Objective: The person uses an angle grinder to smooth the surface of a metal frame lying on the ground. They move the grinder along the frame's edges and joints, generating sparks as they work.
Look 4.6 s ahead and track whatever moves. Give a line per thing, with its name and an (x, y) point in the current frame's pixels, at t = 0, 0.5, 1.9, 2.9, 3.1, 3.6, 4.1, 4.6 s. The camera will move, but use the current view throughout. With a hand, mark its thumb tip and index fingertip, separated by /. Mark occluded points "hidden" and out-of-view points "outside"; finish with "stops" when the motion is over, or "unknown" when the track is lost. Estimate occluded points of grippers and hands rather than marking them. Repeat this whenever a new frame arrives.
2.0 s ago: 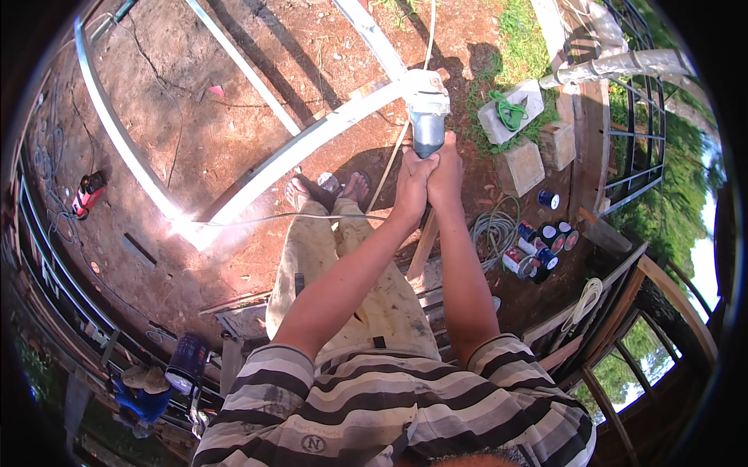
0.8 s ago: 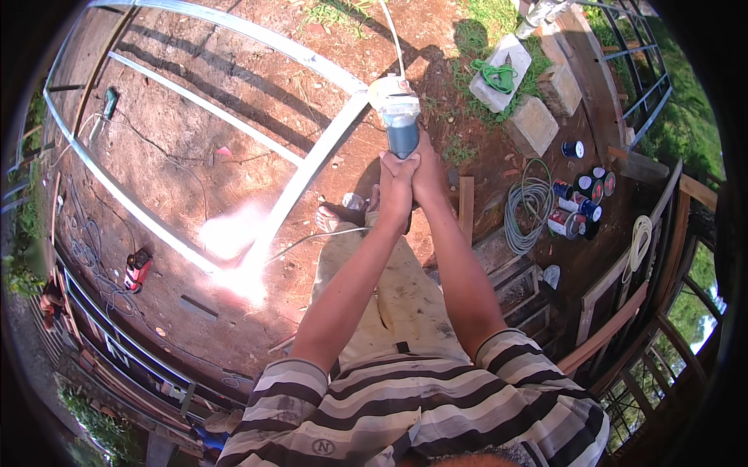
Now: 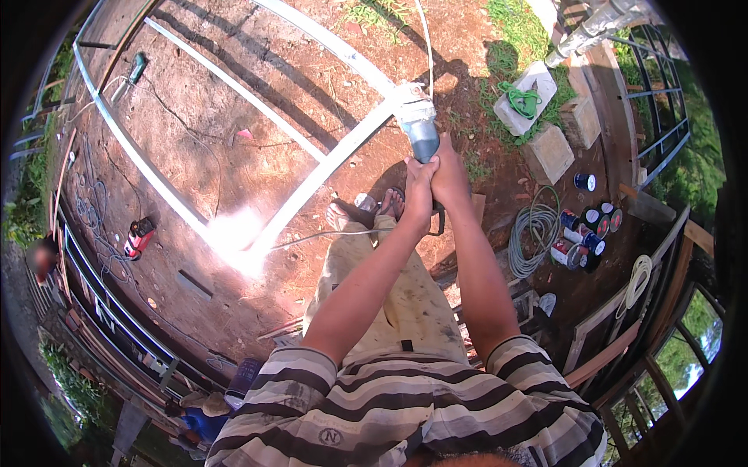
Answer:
left hand: (431, 157)/(428, 157) (434, 153)/(433, 151) (439, 156)/(439, 154) (439, 154)/(439, 153) (436, 159)/(435, 159) (435, 157)/(438, 152) stops
right hand: (410, 158)/(437, 148) (410, 154)/(437, 143) (422, 150)/(439, 142) (422, 152)/(443, 131) (419, 157)/(442, 146) (420, 155)/(446, 137) (432, 151)/(451, 135) (429, 150)/(447, 133)

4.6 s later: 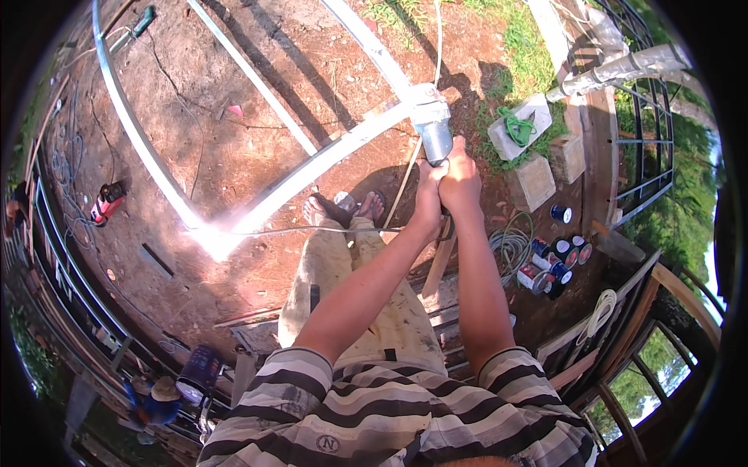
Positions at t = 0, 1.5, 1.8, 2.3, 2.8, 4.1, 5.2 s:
blue and silver angle grinder: (432, 127) (449, 132) (447, 135) (447, 135) (439, 140) (428, 129) (439, 171)
left hand: (445, 165)/(446, 162) (462, 167)/(456, 162) (459, 169)/(452, 165) (458, 169)/(451, 168) (449, 175)/(443, 174) (438, 162)/(443, 162) (445, 210)/(425, 201)
right hand: (434, 162)/(454, 149) (433, 163)/(459, 161) (430, 165)/(456, 164) (430, 163)/(455, 161) (424, 169)/(450, 163) (422, 161)/(449, 148) (410, 195)/(422, 192)

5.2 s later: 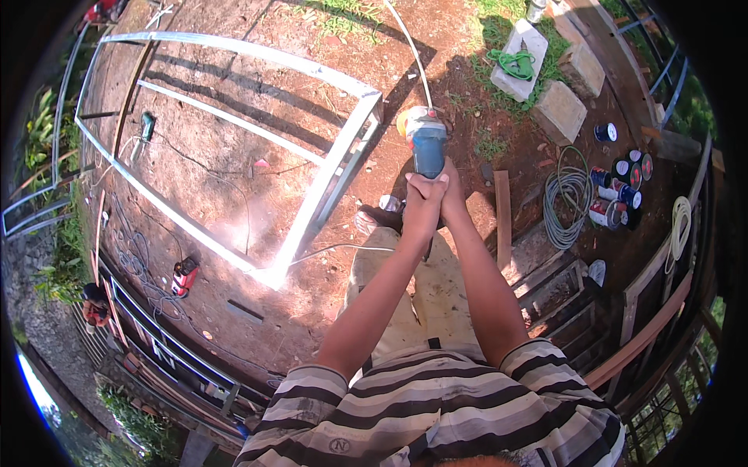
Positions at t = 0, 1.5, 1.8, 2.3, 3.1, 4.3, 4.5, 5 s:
blue and silver angle grinder: (428, 142) (391, 135) (390, 137) (392, 129) (385, 137) (383, 132) stops
left hand: (443, 177)/(430, 176) (395, 167)/(379, 163) (396, 172)/(372, 166) (401, 169)/(374, 163) (391, 174)/(367, 166) (399, 171)/(370, 162) (395, 173)/(367, 164) (396, 171)/(361, 158)
right hand: (410, 176)/(427, 168) (370, 158)/(377, 158) (365, 158)/(371, 157) (369, 154)/(375, 153) (362, 160)/(365, 156) (360, 159)/(363, 147) stops

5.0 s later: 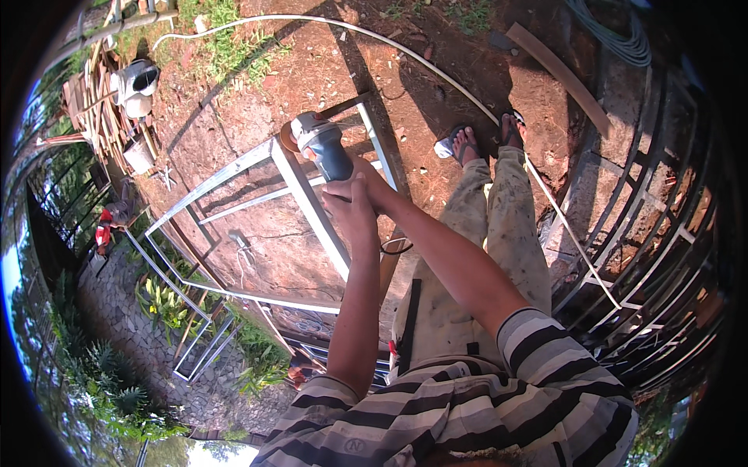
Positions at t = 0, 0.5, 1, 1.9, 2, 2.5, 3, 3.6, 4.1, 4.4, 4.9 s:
blue and silver angle grinder: (324, 146) (326, 146) (329, 145) (332, 159) (330, 159) (329, 149) (323, 149) (377, 144) (396, 122) (378, 121) (369, 115)
left hand: (360, 175)/(336, 181) (360, 177)/(338, 183) (364, 175)/(345, 180) (365, 192)/(352, 194) (365, 191)/(351, 192) (362, 181)/(349, 184) (360, 179)/(347, 182) (411, 173)/(391, 181) (429, 143)/(402, 153) (406, 141)/(387, 150) (394, 132)/(376, 140)
right hand: (328, 189)/(331, 169) (327, 188)/(334, 173) (333, 187)/(339, 170) (339, 202)/(345, 178) (338, 201)/(344, 177) (335, 192)/(341, 169) (332, 190)/(339, 167) (375, 168)/(390, 161) (395, 149)/(405, 143) (379, 147)/(381, 136) (372, 140)/(372, 128)

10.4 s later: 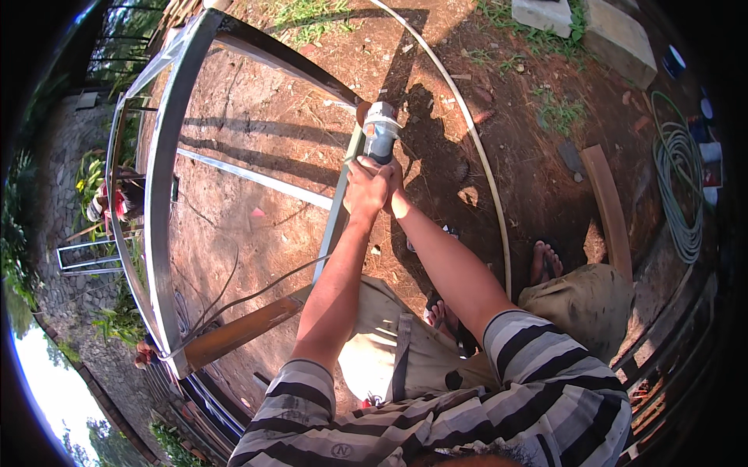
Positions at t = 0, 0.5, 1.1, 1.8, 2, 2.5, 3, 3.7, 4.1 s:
right hand: (360, 159)/(362, 152) (362, 154)/(364, 150) (371, 147)/(364, 153) (365, 152)/(366, 147) (366, 154)/(365, 150) (364, 156)/(361, 156) stops

